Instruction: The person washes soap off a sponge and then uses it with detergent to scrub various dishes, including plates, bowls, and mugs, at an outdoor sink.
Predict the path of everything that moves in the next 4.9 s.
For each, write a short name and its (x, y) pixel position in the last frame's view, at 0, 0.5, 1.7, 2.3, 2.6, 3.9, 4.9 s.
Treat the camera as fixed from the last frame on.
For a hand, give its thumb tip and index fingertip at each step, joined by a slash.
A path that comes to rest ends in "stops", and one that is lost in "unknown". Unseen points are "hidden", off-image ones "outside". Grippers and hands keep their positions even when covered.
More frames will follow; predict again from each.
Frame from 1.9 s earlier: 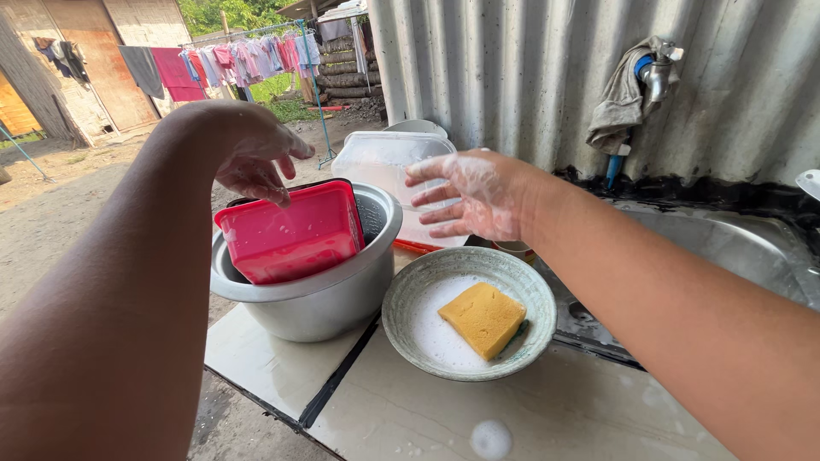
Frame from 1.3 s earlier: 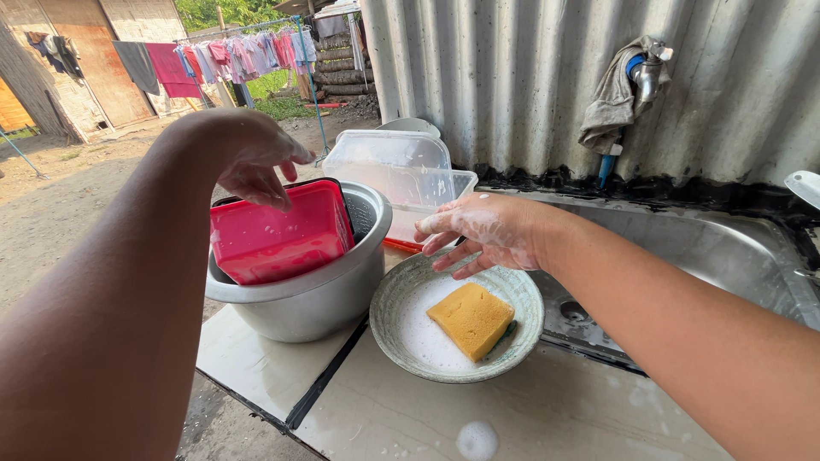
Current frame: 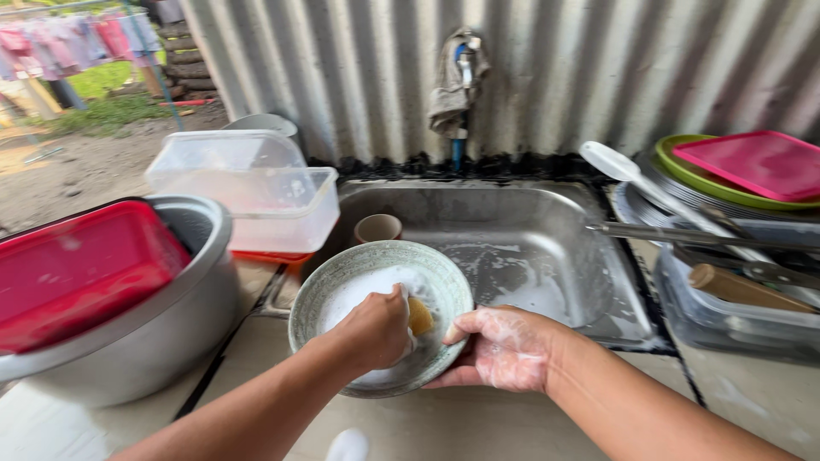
green patterned bowl: (381, 316) (500, 363) (474, 156) (471, 159) (469, 162) (494, 378) (509, 375)
yellow sponge: (418, 316) (500, 344) (465, 171) (465, 171) (465, 171) (495, 326) (478, 332)
left hand: (403, 336)/(395, 303) (481, 353)/(505, 324) (479, 59)/(491, 55) (506, 57)/(498, 46) (506, 59)/(497, 48) (472, 341)/(482, 302) (471, 351)/(471, 315)
right hand: (448, 334)/(425, 337) (576, 378)/(555, 373) (505, 182)/(481, 187) (502, 181)/(484, 192) (502, 183)/(486, 197) (566, 398)/(583, 312) (518, 403)/(494, 379)

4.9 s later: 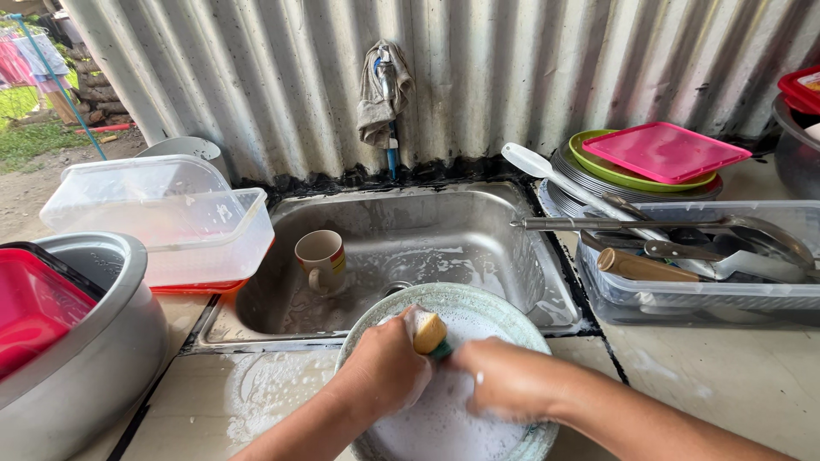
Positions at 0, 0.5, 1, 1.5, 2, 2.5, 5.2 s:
yellow sponge: (429, 334) (426, 355) (441, 365) (452, 357) (452, 349) (451, 336) (455, 361)
left hand: (417, 356)/(417, 319) (441, 387)/(439, 369) (423, 383)/(416, 375) (437, 382)/(428, 370) (430, 381)/(439, 347) (423, 359)/(441, 333) (431, 387)/(423, 370)
right hand: (468, 401)/(446, 379) (472, 384)/(453, 367) (484, 371)/(470, 363) (482, 368)/(451, 346) (495, 363)/(472, 350) (480, 318)/(478, 311) (709, 118)/(713, 126)

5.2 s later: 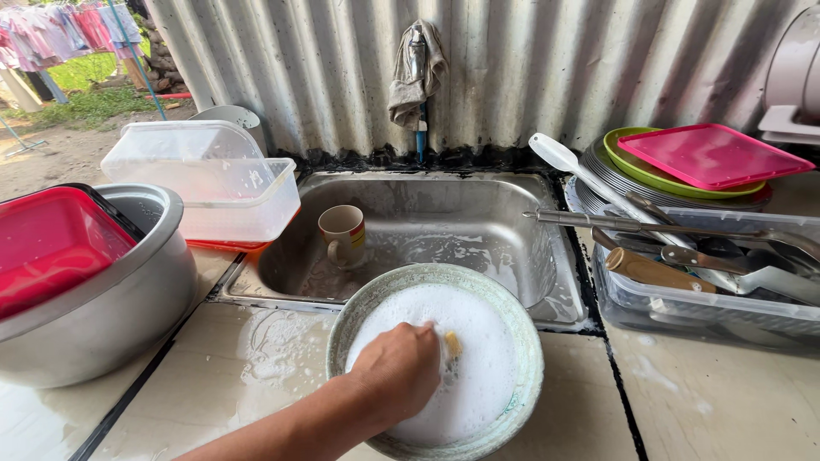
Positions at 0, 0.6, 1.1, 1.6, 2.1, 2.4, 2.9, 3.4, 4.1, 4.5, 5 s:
yellow sponge: (450, 347) (437, 263) (413, 261) hidden hidden hidden (437, 164) (411, 210) (464, 216) (426, 139) (451, 176)
pink mug: hidden (669, 174) (475, 257) (476, 258) (477, 261) (463, 247) (467, 242) (457, 195) (443, 252) (460, 206) (456, 152)
left hand: (419, 366)/(415, 349) (442, 268)/(442, 269) (485, 206)/(504, 219) (497, 259)/(494, 253) (488, 249)/(502, 249) (426, 179)/(448, 208) (479, 191)/(464, 207) (439, 177)/(413, 151) (494, 220)/(502, 199) (406, 114)/(429, 118) (505, 184)/(493, 163)
right hand: (750, 130)/(754, 139) (688, 143)/(690, 155) (474, 188)/(475, 180) (499, 202)/(480, 217) (496, 201)/(477, 217) (486, 223)/(479, 218) (494, 198)/(439, 222) (500, 193)/(463, 183) (475, 195)/(440, 199) (504, 171)/(461, 175) (508, 152)/(480, 150)

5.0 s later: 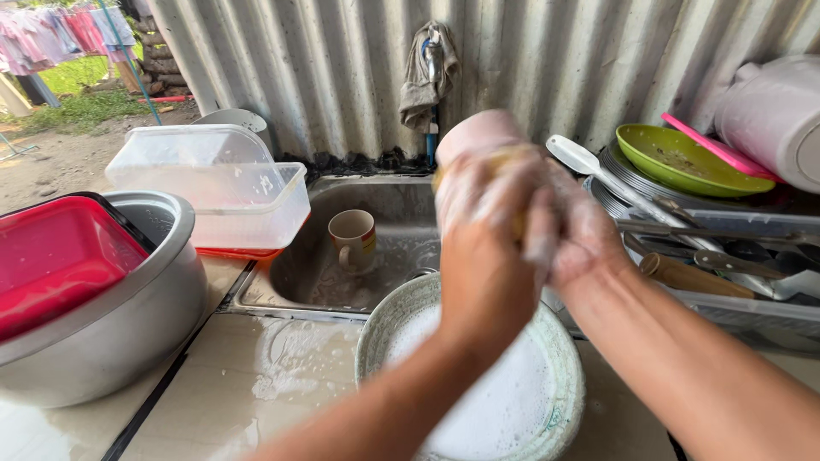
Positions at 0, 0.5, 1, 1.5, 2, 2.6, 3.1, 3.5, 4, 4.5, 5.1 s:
yellow sponge: (493, 186) (468, 155) (445, 172) (463, 177) (347, 236) (314, 304) (481, 356) (458, 360) (456, 384) (449, 353) (534, 228)
pink mug: (487, 160) (507, 207) (447, 244) (432, 245) (392, 228) (356, 287) (362, 284) stops
stainless steel cup: hidden hidden hidden hidden hidden outside outside outside outside outside (513, 299)
left hand: (555, 192)/(538, 171) (487, 151)/(492, 144) (479, 169)/(449, 202) (479, 183)/(459, 193) (407, 226)/(397, 237) (374, 282)/(361, 281) (509, 378)/(524, 312) (469, 409)/(493, 369) (435, 389)/(446, 377) (451, 390)/(444, 395) (501, 218)/(525, 210)
right hand: (536, 159)/(505, 157) (516, 175)/(483, 170) (474, 221)/(437, 224) (454, 248)/(442, 238) (437, 208)/(419, 191) (479, 371)/(486, 352) (564, 296)/(557, 293) (813, 185)/(805, 182) outside outside (482, 249)/(457, 268)

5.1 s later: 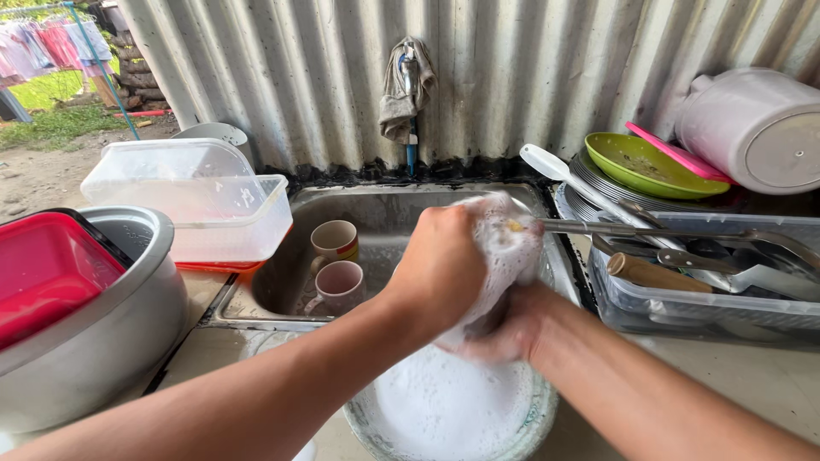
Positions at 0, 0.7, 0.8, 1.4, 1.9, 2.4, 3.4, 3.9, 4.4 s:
yellow sponge: (507, 233) (423, 251) (424, 255) (427, 269) (411, 228) (420, 175) (412, 128) (374, 201) (388, 207)
stainless steel cup: (484, 301) (492, 282) (491, 269) (470, 263) (456, 227) (440, 245) (421, 215) (431, 205) (435, 218)
left hand: (476, 224)/(500, 216) (432, 219)/(443, 242) (452, 213)/(458, 246) (476, 228)/(485, 252) (441, 181)/(449, 198) (440, 148)/(429, 173) (447, 111)/(435, 149) (438, 168)/(450, 174) (417, 187)/(417, 203)
right hand: (462, 254)/(437, 273) (493, 243)/(472, 261) (510, 235)/(496, 247) (502, 212)/(494, 231) (471, 201)/(475, 211) (446, 187)/(422, 222) (447, 181)/(418, 175) (476, 157)/(466, 173) (445, 200)/(456, 198)

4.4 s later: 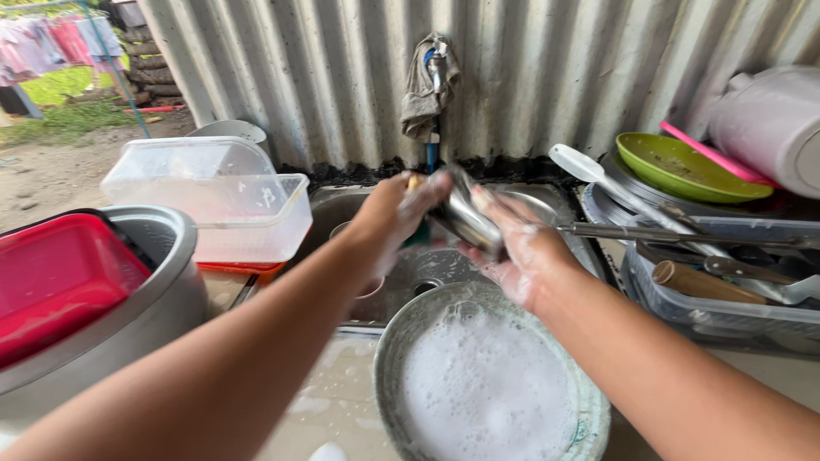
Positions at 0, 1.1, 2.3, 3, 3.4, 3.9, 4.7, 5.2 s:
yellow sponge: (414, 205) (409, 244) outside outside (685, 150) (498, 376) (473, 179) (457, 177)
stainless steel cup: (464, 218) (397, 294) (397, 294) (397, 294) (397, 294) (397, 294) hidden hidden
teal mug: hidden outside outside outside (808, 161) (565, 209) (535, 263) (508, 262)
left hand: (445, 185)/(443, 201) (424, 257)/(415, 239) outside outside (732, 136)/(672, 153) (533, 401)/(500, 345) (495, 181)/(479, 161) (471, 187)/(465, 161)
right hand: (475, 199)/(482, 197) (666, 194)/(665, 210) outside outside outside (575, 189)/(541, 183) (511, 227)/(476, 238) (502, 223)/(464, 230)

